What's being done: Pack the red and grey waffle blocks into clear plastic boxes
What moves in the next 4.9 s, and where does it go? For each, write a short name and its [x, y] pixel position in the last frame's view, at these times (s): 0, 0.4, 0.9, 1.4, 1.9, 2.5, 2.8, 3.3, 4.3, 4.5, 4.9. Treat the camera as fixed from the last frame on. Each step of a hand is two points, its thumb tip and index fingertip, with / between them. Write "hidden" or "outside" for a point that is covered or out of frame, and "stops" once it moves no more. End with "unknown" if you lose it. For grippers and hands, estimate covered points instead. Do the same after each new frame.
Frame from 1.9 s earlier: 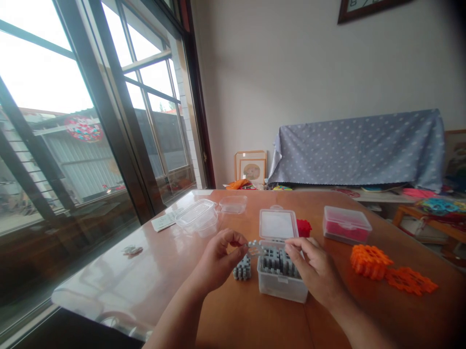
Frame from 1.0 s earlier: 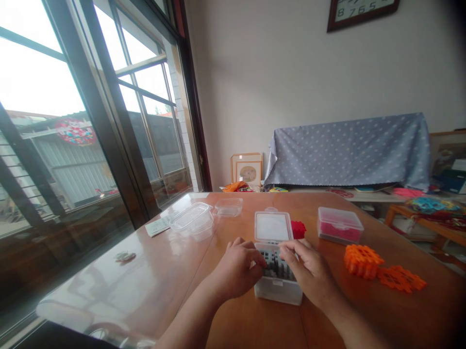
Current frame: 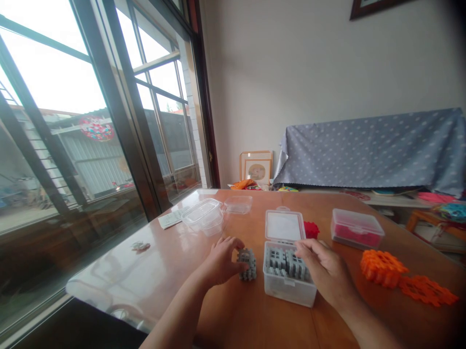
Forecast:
grey waffle block: [246, 256] [247, 247] [283, 256] [282, 257] hidden hidden hidden hidden hidden hidden hidden
grey waffle block: hidden [248, 262] [248, 262] [248, 262] [248, 262] [246, 261] [246, 257] [257, 253] [298, 265] [297, 266] [294, 265]
left hand: [243, 268]/[243, 251] [245, 245]/[241, 244] [273, 255]/[273, 253] [269, 262]/[275, 263] [243, 254]/[248, 247] [244, 269]/[245, 254] [242, 268]/[244, 253] [255, 255]/[251, 249] [243, 259]/[241, 259] stops
right hand: [301, 247]/[298, 251] [302, 247]/[298, 250] [303, 246]/[298, 248] [299, 248]/[296, 253] [303, 246]/[299, 251] [302, 246]/[299, 252] [302, 246]/[300, 252] [299, 251]/[291, 236] [310, 264]/[301, 256] [309, 266]/[299, 259] [305, 275]/[298, 277]

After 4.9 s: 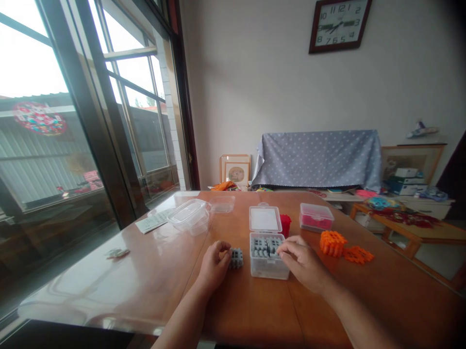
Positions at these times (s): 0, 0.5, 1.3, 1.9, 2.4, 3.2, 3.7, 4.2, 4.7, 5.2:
grey waffle block: [235, 253] [235, 253] [234, 255] [237, 249] [265, 236] [273, 244] [273, 245] hidden hidden hidden
grey waffle block: hidden hidden hidden hidden [233, 255] [233, 255] [233, 255] [233, 255] [232, 256] [245, 249]
left hand: [230, 251]/[230, 251] [234, 265]/[233, 247] [232, 267]/[234, 251] [236, 261]/[234, 238] [238, 261]/[228, 235] [231, 254]/[230, 239] [228, 252]/[230, 242] [233, 267]/[233, 246] [230, 267]/[232, 249] [242, 270]/[241, 250]
right hand: [283, 253]/[278, 256] [279, 250]/[273, 254] [276, 250]/[276, 258] [267, 243]/[261, 239] [269, 238]/[263, 235] [283, 253]/[278, 254] [279, 251]/[279, 262] [280, 250]/[280, 261] [280, 247]/[278, 252] [253, 251]/[242, 238]

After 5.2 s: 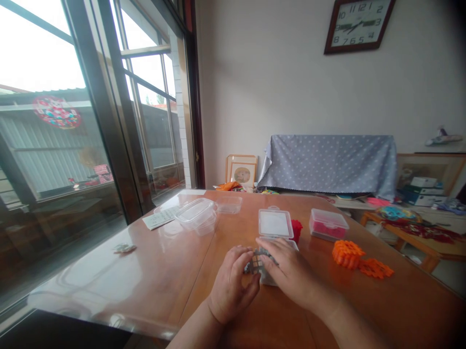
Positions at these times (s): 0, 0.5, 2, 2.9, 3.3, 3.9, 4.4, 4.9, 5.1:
grey waffle block: [261, 256] [288, 247] [288, 249] [287, 251] [287, 250] [286, 250] hidden hidden hidden
grey waffle block: hidden [243, 260] [243, 260] [243, 260] [243, 260] [243, 260] [241, 261] [248, 253] [262, 257]
left hand: [253, 276]/[254, 255] [244, 261]/[241, 242] [241, 258]/[243, 247] [240, 256]/[243, 251] [238, 255]/[240, 249] [234, 257]/[238, 254] [238, 272]/[241, 255] [245, 267]/[246, 246] [253, 274]/[256, 255]
right hand: [266, 257]/[255, 243] [297, 243]/[293, 241] [297, 259]/[292, 262] [300, 276]/[292, 272] [297, 277]/[288, 267] [293, 262]/[290, 261] [294, 255]/[293, 263] [287, 249]/[280, 244] [267, 254]/[258, 242]

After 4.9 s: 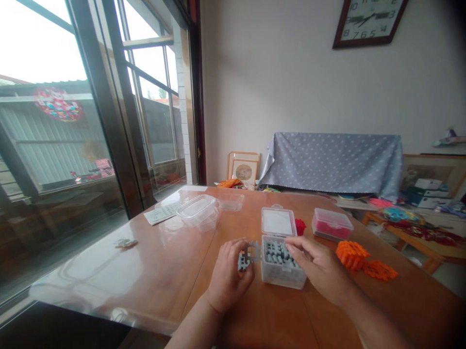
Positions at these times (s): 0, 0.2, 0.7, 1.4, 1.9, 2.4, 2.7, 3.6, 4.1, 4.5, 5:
grey waffle block: [252, 252] [267, 257] [292, 247] [291, 249] [291, 249] hidden hidden hidden hidden hidden hidden
grey waffle block: [244, 262] [244, 262] [244, 262] [244, 262] [244, 262] [244, 262] [246, 259] [260, 239] [270, 243] hidden hidden
left hand: [248, 266]/[249, 245] [256, 273]/[260, 254] [248, 261]/[245, 240] [248, 260]/[248, 245] [245, 258]/[246, 245] [238, 255]/[240, 249] [246, 263]/[243, 253] [263, 246]/[259, 233] [275, 249]/[272, 233] [258, 239]/[261, 235] [240, 265]/[247, 253]
right hand: [292, 249]/[284, 243] [272, 253]/[262, 241] [303, 244]/[295, 238] [301, 255]/[294, 253] [301, 251]/[297, 255] [307, 223]/[304, 232] [298, 230]/[301, 243] [301, 229]/[299, 239] [305, 227]/[300, 236] stops

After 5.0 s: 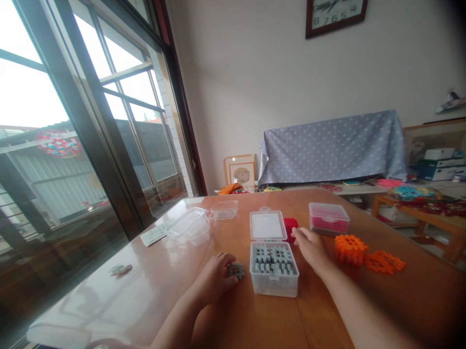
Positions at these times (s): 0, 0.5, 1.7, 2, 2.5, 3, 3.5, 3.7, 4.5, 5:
grey waffle block: [236, 270] [264, 242] [264, 251] hidden hidden hidden hidden hidden hidden hidden
left hand: [230, 279]/[236, 266] [264, 250]/[266, 239] [255, 227]/[255, 223] [249, 223]/[258, 228] [252, 230]/[261, 231] [247, 231]/[258, 234] [259, 252]/[259, 241] [263, 262]/[261, 243] [263, 264]/[266, 250] [270, 287]/[269, 251]
right hand: [295, 229]/[293, 238] [295, 227]/[293, 237] [291, 225]/[283, 231] [296, 224]/[286, 234] [287, 248]/[277, 231] [292, 234]/[280, 226] [287, 252]/[275, 235] [287, 260]/[274, 237] [287, 284]/[276, 243] [285, 284]/[278, 256]

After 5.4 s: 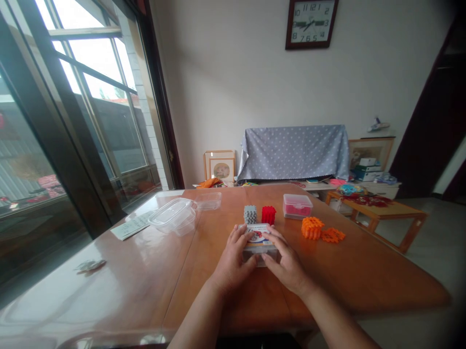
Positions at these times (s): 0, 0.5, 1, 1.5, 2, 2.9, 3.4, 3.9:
clear plastic box with labelled hinged lid: [259, 245] [259, 246] [256, 247] [258, 246] [272, 232] [304, 185] stops
left hand: [254, 257]/[254, 234] [253, 257]/[250, 231] [241, 238]/[237, 226] [255, 254]/[243, 226] [271, 239]/[264, 218] [296, 189]/[291, 185] [294, 180]/[296, 180] [286, 187]/[283, 188]
right hand: [267, 254]/[263, 235] [268, 254]/[270, 228] [273, 244]/[270, 228] [277, 241]/[265, 233] [291, 228]/[275, 222] [319, 178]/[310, 177] [317, 181]/[308, 183] unknown

